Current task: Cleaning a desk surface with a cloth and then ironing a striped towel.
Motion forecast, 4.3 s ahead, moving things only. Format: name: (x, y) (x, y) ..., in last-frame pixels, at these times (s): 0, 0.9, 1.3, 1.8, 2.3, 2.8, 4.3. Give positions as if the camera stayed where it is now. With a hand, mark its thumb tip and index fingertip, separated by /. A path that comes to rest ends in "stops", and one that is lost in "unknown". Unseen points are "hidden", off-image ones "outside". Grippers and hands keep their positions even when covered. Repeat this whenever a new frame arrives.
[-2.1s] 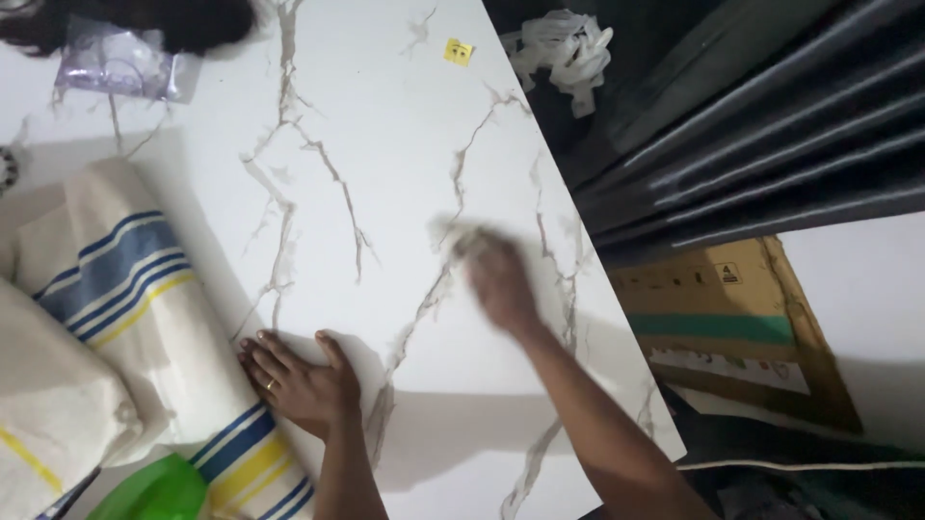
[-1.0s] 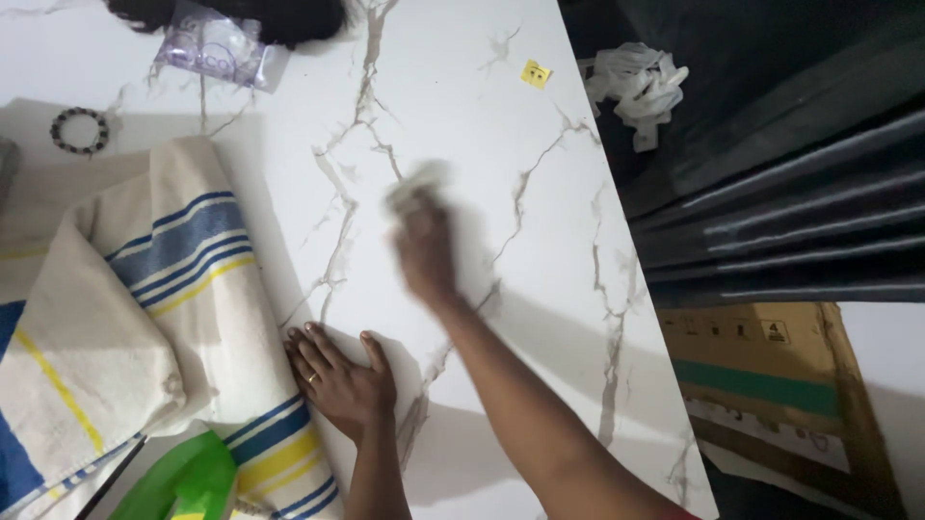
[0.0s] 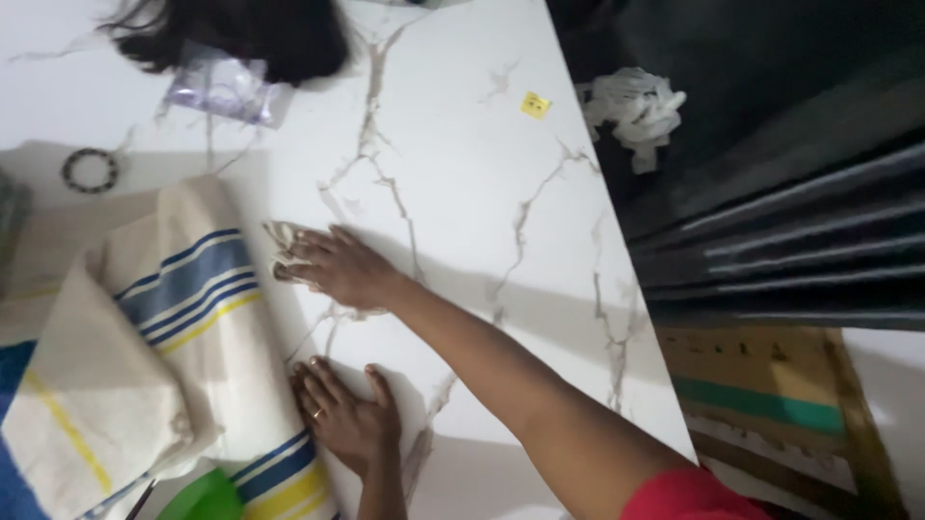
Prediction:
small crumpled off-white cloth: (293, 251) (419, 273) (405, 328) (492, 352) (602, 407) (435, 442) (492, 468)
right hand: (314, 290)/(286, 268) (427, 292)/(407, 277) (407, 367)/(397, 349) (470, 379)/(475, 356) (592, 406)/(625, 389) (434, 497)/(441, 454) outside/(474, 486)

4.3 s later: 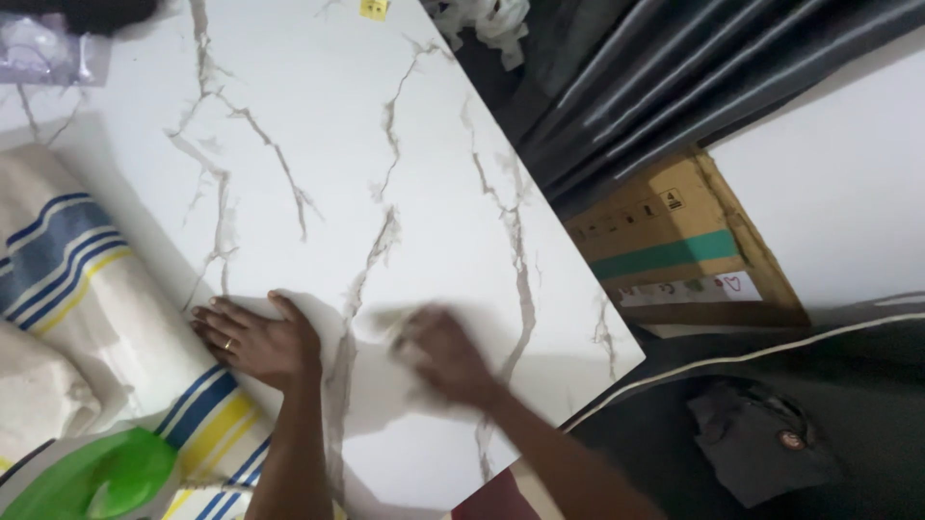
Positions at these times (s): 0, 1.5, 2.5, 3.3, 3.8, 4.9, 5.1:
small crumpled off-white cloth: (405, 332) (505, 369) (607, 306) (468, 200) (521, 299) (494, 234) (474, 189)
left hand: (272, 290)/(206, 300) (370, 329)/(331, 298) (411, 325)/(382, 295) (443, 281)/(412, 248) stops
right hand: (403, 398)/(390, 350) (500, 403)/(497, 375) (593, 322)/(610, 299) (470, 234)/(466, 201) (524, 333)/(522, 316) (490, 260)/(497, 242) (466, 210)/(473, 182)

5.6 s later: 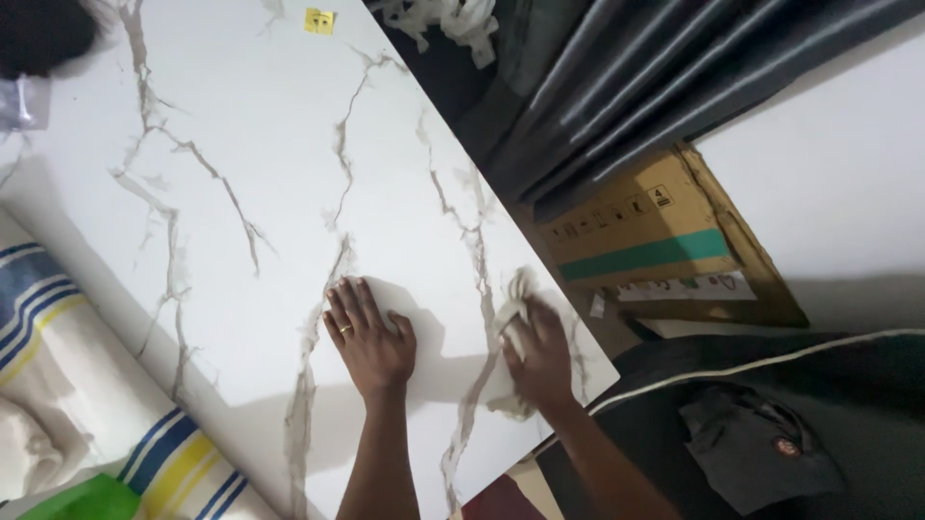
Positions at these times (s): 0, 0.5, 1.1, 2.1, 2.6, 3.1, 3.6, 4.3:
small crumpled off-white cloth: (516, 306) (472, 220) (524, 292) (476, 192) (488, 208) (464, 165) (455, 306) (439, 304)
right hand: (496, 341)/(504, 319) (461, 237)/(467, 219) (507, 312)/(517, 294) (466, 193)/(476, 183) (473, 219)/(484, 203) (447, 171)/(459, 163) (456, 341)/(452, 325) (451, 335)/(442, 316)

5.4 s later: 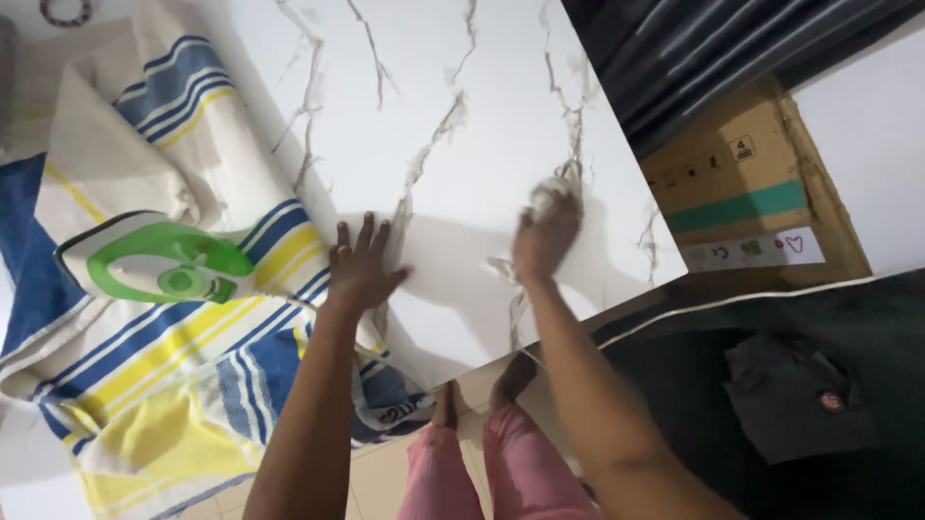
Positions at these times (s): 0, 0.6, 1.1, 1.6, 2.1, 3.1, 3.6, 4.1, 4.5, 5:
small crumpled off-white cloth: (548, 205) (561, 217) (416, 278) (534, 223) (646, 207) (505, 184) (587, 115) (509, 178) (530, 130) (529, 88)
left hand: (407, 271)/(383, 220) (388, 261)/(385, 222) (385, 268)/(384, 224) (422, 255)/(392, 218) (484, 232)/(455, 201) (491, 218)/(461, 193) (488, 219)/(458, 192) (470, 216)/(447, 194) (386, 164)/(358, 144) (362, 154)/(324, 128)
right hand: (525, 213)/(547, 191) (538, 254)/(540, 225) (428, 310)/(419, 294) (516, 257)/(536, 219) (633, 228)/(663, 206) (516, 217)/(515, 184) (559, 141)/(587, 108) (533, 212)/(513, 191) (505, 167)/(528, 125) (515, 113)/(525, 81)

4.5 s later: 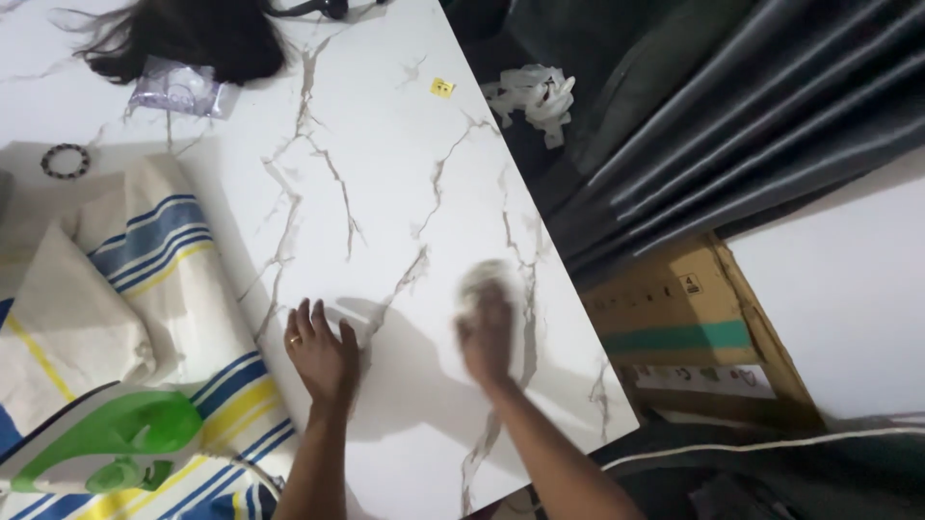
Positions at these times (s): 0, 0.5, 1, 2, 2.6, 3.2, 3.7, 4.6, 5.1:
small crumpled off-white cloth: (481, 289) (483, 245) (333, 301) (400, 203) (364, 228) (307, 276) (405, 219) (482, 281) (524, 299)
left hand: (342, 321)/(317, 302) (320, 309)/(287, 284) (314, 311)/(287, 282) (307, 307)/(281, 282) (307, 309)/(280, 283) (306, 309)/(275, 284) (304, 310)/(283, 287) (339, 329)/(318, 312) (354, 374)/(339, 342)
right hand: (458, 320)/(479, 286) (471, 265)/(479, 240) (348, 327)/(338, 304) (396, 219)/(401, 191) (370, 258)/(357, 239) (326, 300)/(310, 276) (382, 244)/(394, 215) (465, 314)/(479, 285) (516, 324)/(529, 294)

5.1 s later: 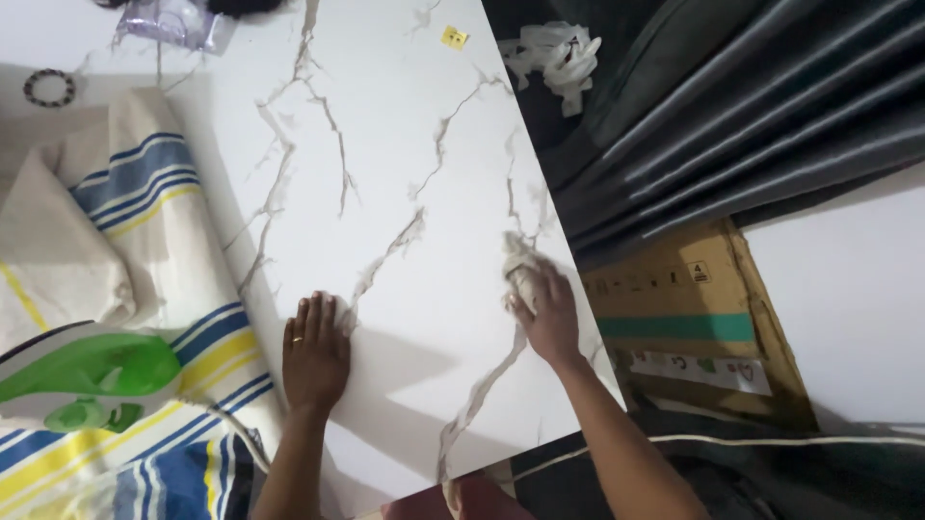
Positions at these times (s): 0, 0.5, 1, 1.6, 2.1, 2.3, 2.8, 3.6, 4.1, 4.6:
small crumpled off-white cloth: (522, 272) (414, 307) (412, 234) (398, 184) (430, 165) (386, 161) (405, 158) (253, 163) (298, 166) (460, 186)
left hand: (339, 334)/(325, 300) (333, 279)/(317, 254) (322, 259)/(285, 237) (291, 251)/(251, 241) stops
right hand: (511, 297)/(527, 267) (424, 342)/(417, 312) (397, 265)/(412, 233) (375, 212)/(394, 176) (405, 195)/(414, 171) (360, 189)/(378, 155) (387, 187)/(398, 155) (253, 204)/(238, 177) (299, 204)/(290, 171) (441, 211)/(476, 184)

